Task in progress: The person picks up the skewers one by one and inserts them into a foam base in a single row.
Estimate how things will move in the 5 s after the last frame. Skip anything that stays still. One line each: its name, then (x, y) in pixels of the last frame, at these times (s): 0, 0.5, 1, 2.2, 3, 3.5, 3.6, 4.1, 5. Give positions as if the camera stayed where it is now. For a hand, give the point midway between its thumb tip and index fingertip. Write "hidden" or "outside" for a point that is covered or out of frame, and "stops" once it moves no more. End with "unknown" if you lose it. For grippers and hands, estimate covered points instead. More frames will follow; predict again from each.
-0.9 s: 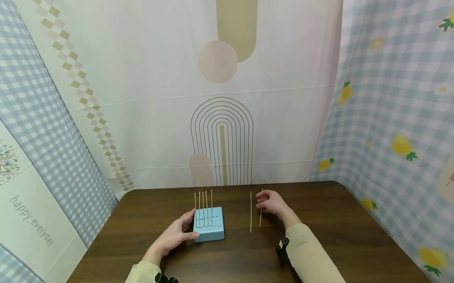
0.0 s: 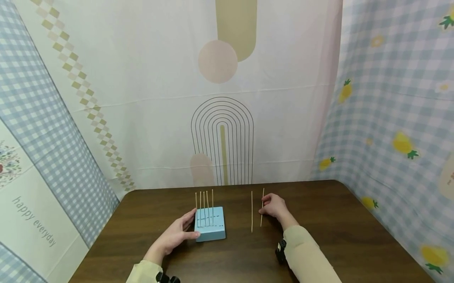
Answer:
thin bamboo skewer: (262, 208) (263, 208) (264, 209) (269, 201) (268, 200) (264, 197) (263, 197) (248, 195) (230, 197)
right hand: (262, 206) (265, 207) (266, 205) (269, 200) (268, 199) (264, 197) (263, 196) (247, 196) (229, 198)

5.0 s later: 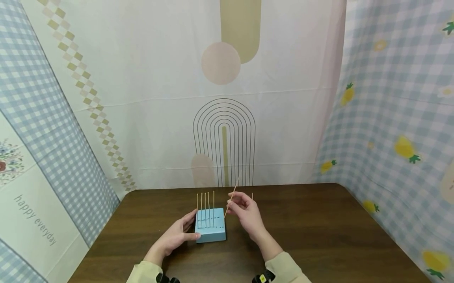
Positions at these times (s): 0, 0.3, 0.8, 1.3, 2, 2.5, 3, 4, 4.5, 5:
thin bamboo skewer: (231, 198) (226, 200) (222, 202) (220, 203) (219, 205) (218, 206) stops
right hand: (230, 199) (224, 202) (220, 206) (219, 207) (219, 209) (219, 210) (218, 211) (217, 215) stops

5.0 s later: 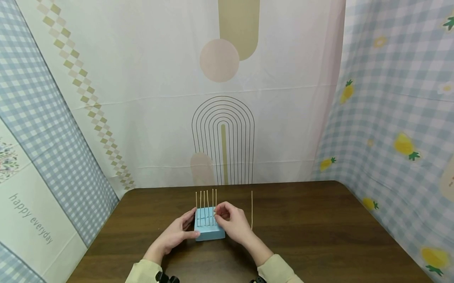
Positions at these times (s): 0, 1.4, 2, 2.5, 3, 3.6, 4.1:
right hand: (217, 214) (225, 209) (253, 207) stops

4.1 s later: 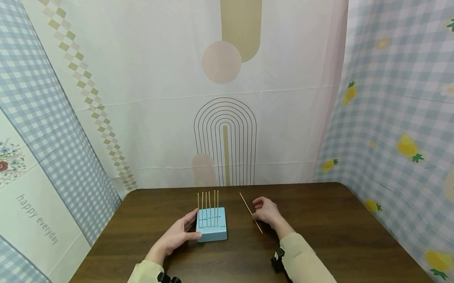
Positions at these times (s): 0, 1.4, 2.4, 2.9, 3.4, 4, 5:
thin bamboo skewer: (251, 213) (253, 203) (237, 198) (234, 199) (231, 199) (227, 203) (225, 206)
right hand: (255, 210) (253, 197) (237, 196) (234, 198) (230, 202) (227, 208) (226, 211)

